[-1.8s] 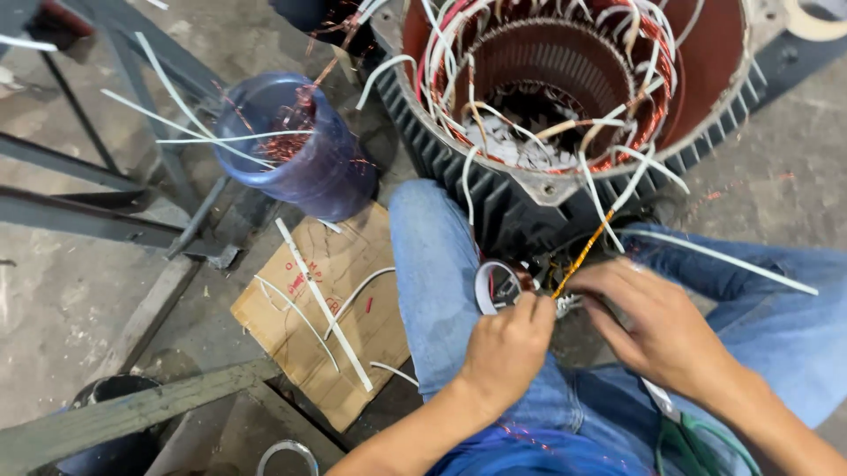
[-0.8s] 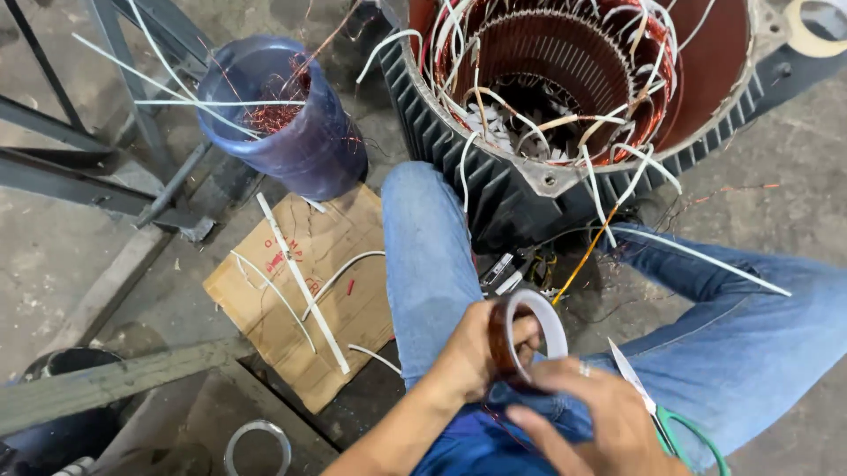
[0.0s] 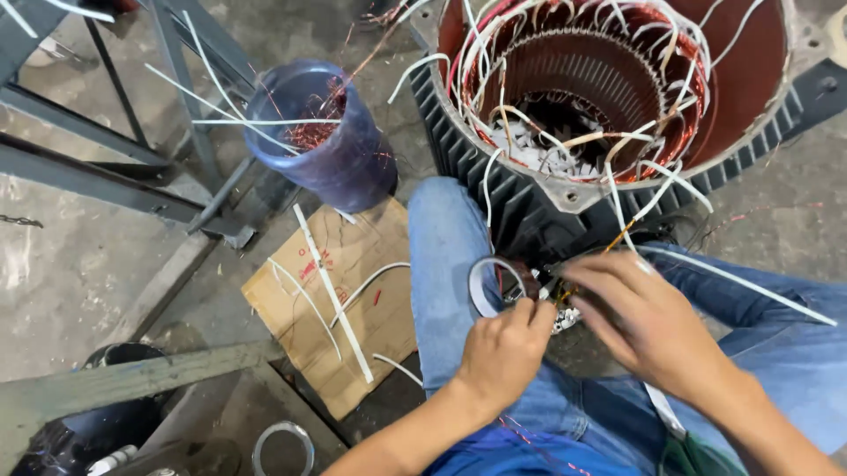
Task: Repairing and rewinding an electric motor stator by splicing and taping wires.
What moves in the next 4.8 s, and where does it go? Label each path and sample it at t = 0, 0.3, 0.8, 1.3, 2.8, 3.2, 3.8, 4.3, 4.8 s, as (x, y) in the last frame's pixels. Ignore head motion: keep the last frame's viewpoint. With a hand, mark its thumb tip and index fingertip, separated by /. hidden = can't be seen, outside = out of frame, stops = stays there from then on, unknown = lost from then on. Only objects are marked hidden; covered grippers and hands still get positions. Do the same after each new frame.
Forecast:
amber tape roll: (502, 286) (496, 303) (507, 283) (555, 379) (489, 313) (549, 381) (502, 287) (479, 288) (478, 319)
tape-wrapped copper lead wire: (607, 247) (565, 295) (585, 261) (595, 268) (572, 271) (590, 280) (569, 279) (534, 300) (561, 276)
left hand: (540, 322)/(541, 320) (540, 327)/(540, 328) (527, 331)/(528, 317) (558, 315)/(569, 321) (526, 358)/(510, 324) (531, 328)/(546, 326) (528, 321)/(522, 317) (513, 319)/(511, 309) (495, 323)/(507, 317)
right hand: (573, 310)/(565, 273) (495, 300)/(486, 285) (496, 349)/(480, 287) (558, 443)/(575, 401) (460, 376)/(443, 323) (540, 455)/(558, 416) (578, 334)/(570, 314) (469, 304)/(457, 266) (460, 393)/(451, 350)

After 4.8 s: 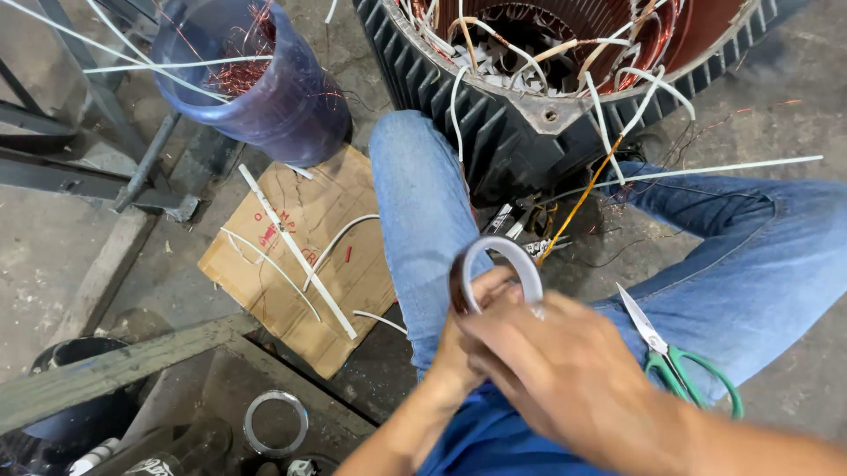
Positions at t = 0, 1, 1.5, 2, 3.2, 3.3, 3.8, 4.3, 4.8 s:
amber tape roll: (496, 280) (520, 302) (444, 223) (521, 340) (421, 217) (426, 222) (509, 345) (462, 252) (472, 264)
tape-wrapped copper lead wire: (568, 221) (530, 256) (565, 192) (566, 218) (554, 164) (561, 175) (555, 218) (515, 267) (523, 259)
left hand: (505, 281)/(515, 272) (515, 274)/(515, 263) (501, 283)/(493, 281) (522, 277)/(534, 274) (497, 269)/(477, 252) (491, 272)/(480, 264) (514, 278)/(530, 283) (506, 283)/(506, 273) (505, 282)/(504, 266)
right hand: (486, 361)/(475, 319) (448, 262)/(444, 228) (434, 265)/(413, 205) (526, 414)/(541, 389) (427, 242)/(410, 198) (440, 257)/(426, 205) (528, 412)/(528, 410) (525, 263)/(515, 227) (446, 284)/(429, 246)

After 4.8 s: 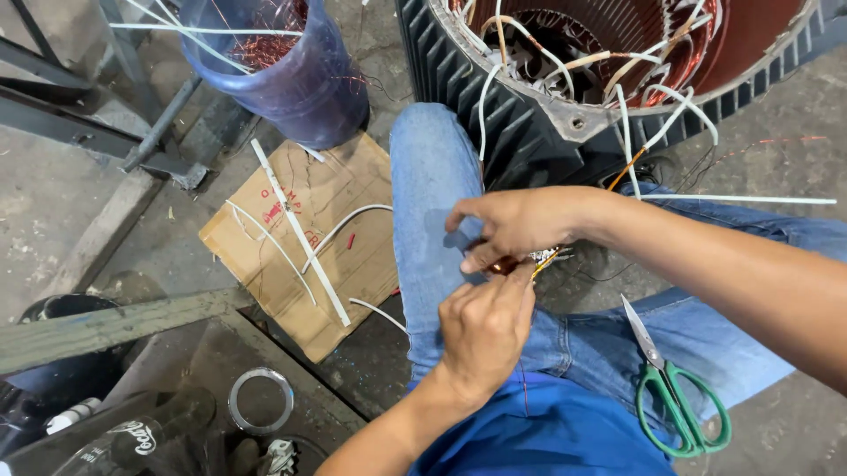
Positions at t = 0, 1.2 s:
amber tape roll: (492, 259) (503, 325)
tape-wrapped copper lead wire: (549, 259) (587, 220)
left hand: (528, 280)/(529, 265) (515, 267)/(543, 264)
right hand: (466, 275)/(450, 237) (480, 400)/(492, 374)

